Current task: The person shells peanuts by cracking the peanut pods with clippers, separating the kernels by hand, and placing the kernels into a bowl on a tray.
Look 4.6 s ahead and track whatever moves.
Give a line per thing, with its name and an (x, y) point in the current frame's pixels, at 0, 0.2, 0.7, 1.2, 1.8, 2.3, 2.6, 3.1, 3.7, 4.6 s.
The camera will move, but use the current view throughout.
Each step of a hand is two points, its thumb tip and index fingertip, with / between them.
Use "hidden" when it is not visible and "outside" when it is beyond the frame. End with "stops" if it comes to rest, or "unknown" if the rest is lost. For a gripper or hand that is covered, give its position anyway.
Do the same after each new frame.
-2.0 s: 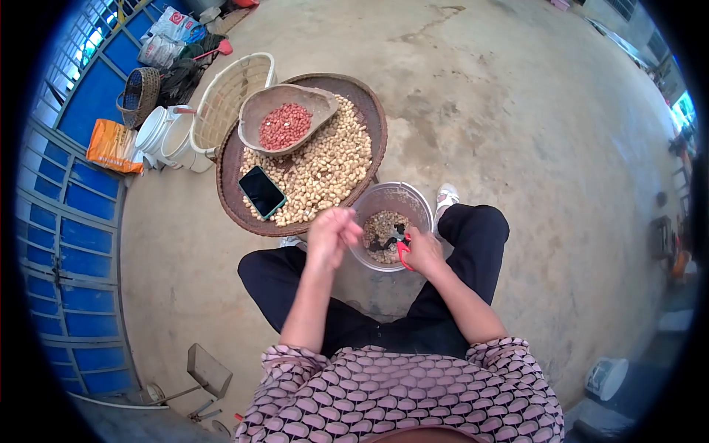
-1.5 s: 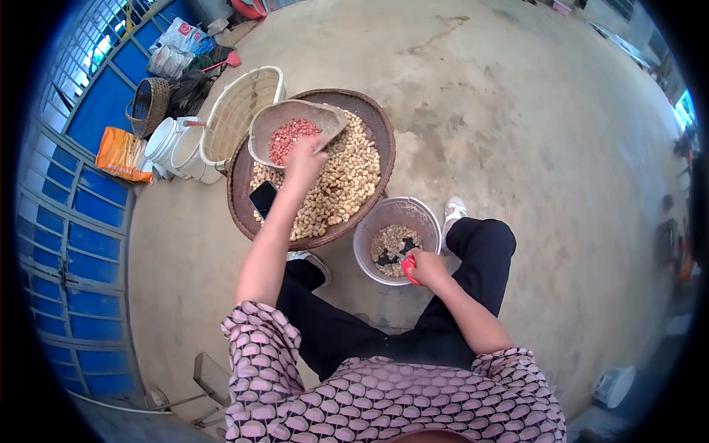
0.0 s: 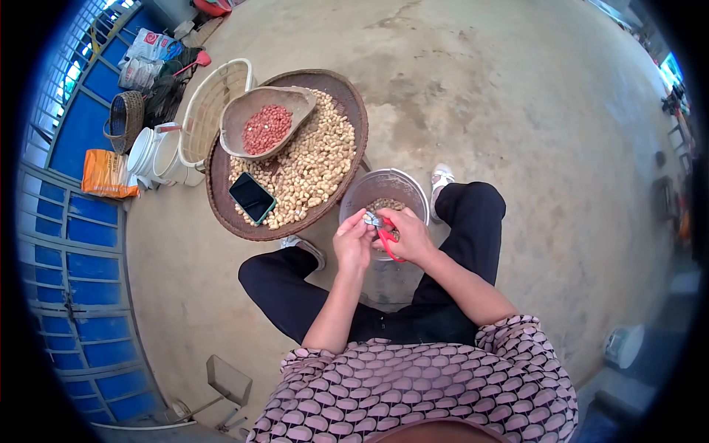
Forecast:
red-handled clippers: (383, 231) (384, 232) (385, 231) (386, 228) (386, 232) (387, 230) (396, 224) stops
handful of peanuts: (366, 219) (365, 219) (366, 219) (366, 214) (368, 218) (369, 218) (372, 222) (383, 223) stops
left hand: (363, 220)/(364, 210) (363, 220)/(364, 211) (363, 221)/(363, 212) (362, 215)/(361, 207) (366, 220)/(365, 212) (361, 216)/(362, 213) (365, 213)/(369, 208) (382, 221)/(380, 218) (384, 228)/(384, 226) (384, 222)/(386, 221)
right hand: (379, 243)/(383, 212) (380, 242)/(383, 214) (381, 240)/(384, 214) (379, 242)/(386, 209) (380, 240)/(387, 214) (382, 236)/(387, 214) (384, 228)/(393, 205) (388, 223)/(393, 201) (387, 228)/(391, 205) (387, 227)/(391, 207)

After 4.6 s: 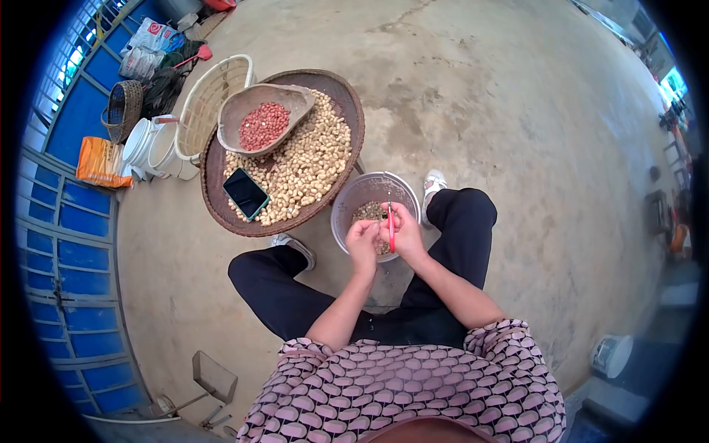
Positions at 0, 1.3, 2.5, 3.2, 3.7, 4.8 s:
red-handled clippers: (391, 225) (378, 228) (393, 221) (387, 230) (384, 238) (372, 235)
handful of peanuts: hidden hidden hidden hidden (310, 181) (352, 226)
left hand: (375, 224)/(378, 222) (371, 228)/(375, 214) (376, 232)/(374, 227) (262, 143)/(269, 132) (317, 191)/(319, 179) (344, 223)/(349, 220)
right hand: (379, 229)/(384, 208) (382, 233)/(375, 209) (381, 227)/(386, 206) (382, 233)/(389, 216) (378, 243)/(386, 227) (368, 246)/(372, 218)

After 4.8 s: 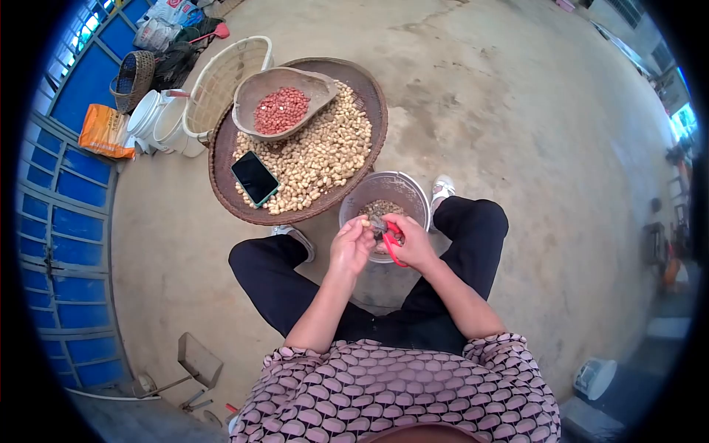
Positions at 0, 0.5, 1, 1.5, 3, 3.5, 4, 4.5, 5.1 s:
red-handled clippers: (387, 236) (387, 243) (388, 239) (394, 232) (408, 228) (401, 229) (391, 230) (397, 224) (399, 225)
handful of peanuts: (366, 224) (369, 229) (370, 226) (371, 221) (386, 233) (383, 231) hidden hidden (386, 236)
left hand: (358, 220)/(363, 218) (363, 226)/(367, 225) (362, 222)/(369, 222) (362, 211)/(369, 213) (379, 227)/(385, 223) (381, 227)/(384, 222) (376, 224)/(385, 217) (383, 227)/(392, 220) (381, 230)/(381, 233)
right hand: (381, 247)/(388, 218) (387, 249)/(387, 224) (386, 246)/(388, 223) (386, 237)/(391, 218) (396, 234)/(398, 212) (390, 230)/(397, 208) (398, 235)/(393, 216) (390, 234)/(399, 208) (390, 234)/(396, 210)

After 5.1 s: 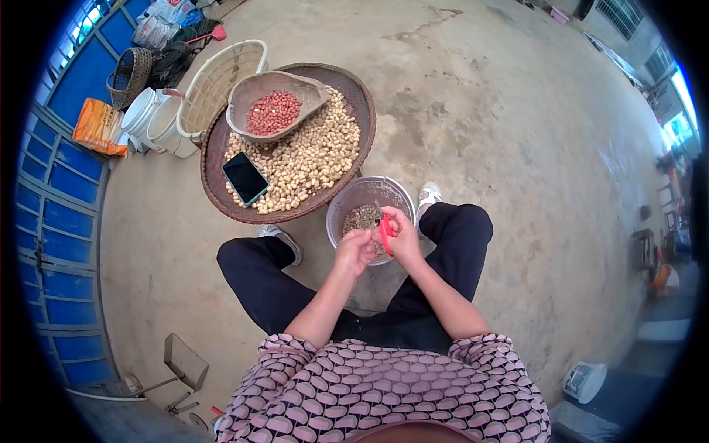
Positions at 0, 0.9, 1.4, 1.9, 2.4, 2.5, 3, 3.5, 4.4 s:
left hand: (367, 231)/(367, 234) (369, 230)/(381, 225) (372, 229)/(377, 232) (368, 229)/(372, 227) (372, 227)/(373, 227) (373, 228)/(374, 225) (370, 239)/(367, 232) (373, 238)/(372, 232) (368, 228)/(377, 221)

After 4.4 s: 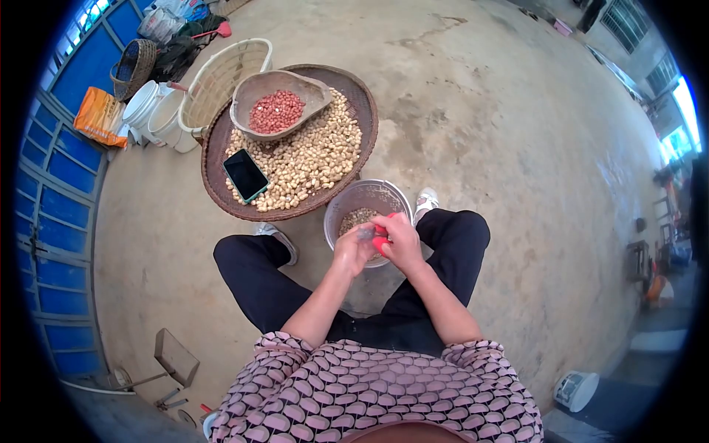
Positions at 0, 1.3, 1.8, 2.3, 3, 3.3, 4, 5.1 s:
red-handled clippers: (377, 236) (387, 223) (380, 246) (379, 247) (380, 239) (383, 241) (374, 243) (391, 233)
handful of peanuts: hidden hidden hidden hidden (309, 190) (353, 230) (360, 230) (369, 234)
left hand: (367, 230)/(375, 223) (359, 242)/(365, 239) (276, 127)/(286, 125) (285, 176)/(288, 173) (305, 181)/(313, 180) (354, 230)/(361, 218) (358, 232)/(356, 225) (365, 233)/(367, 222)
right hand: (380, 237)/(377, 218) (388, 230)/(390, 213) (372, 255)/(388, 234) (374, 253)/(385, 238) (370, 247)/(377, 228) (369, 247)/(374, 224) (366, 254)/(370, 228) (375, 237)/(378, 221)

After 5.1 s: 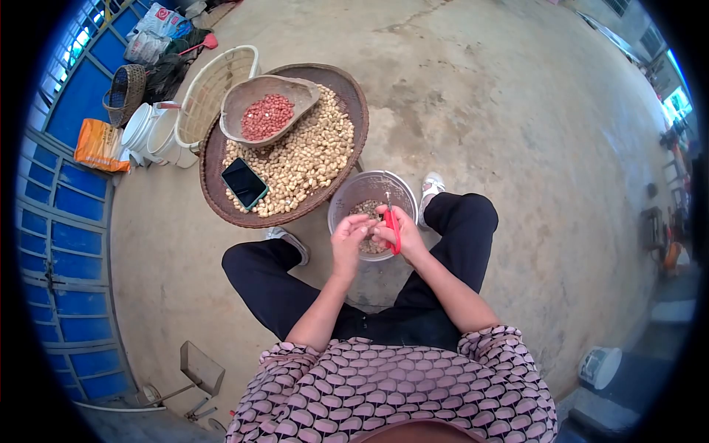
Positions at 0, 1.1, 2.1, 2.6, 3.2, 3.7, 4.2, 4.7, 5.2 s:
red-handled clippers: (392, 225) (395, 223) (387, 227) (396, 221) (385, 225) (390, 224) (385, 220) (381, 237) (380, 241)
handful of peanuts: (370, 228) (376, 233) (377, 234) (373, 227) (372, 225) (376, 230) (350, 235) (321, 241) hidden
left hand: (366, 228)/(366, 216) (373, 229)/(374, 232) (377, 232)/(376, 234) (365, 223)/(371, 221) (367, 229)/(369, 225) (375, 231)/(379, 225) (366, 242)/(369, 232) (317, 226)/(327, 216) (261, 123)/(261, 117)
right hand: (376, 231)/(378, 214) (384, 231)/(383, 213) (379, 234)/(382, 209) (381, 230)/(387, 202) (375, 231)/(380, 206) (380, 225)/(386, 204) (385, 226)/(386, 204) (378, 242)/(384, 223) (381, 244)/(383, 229)

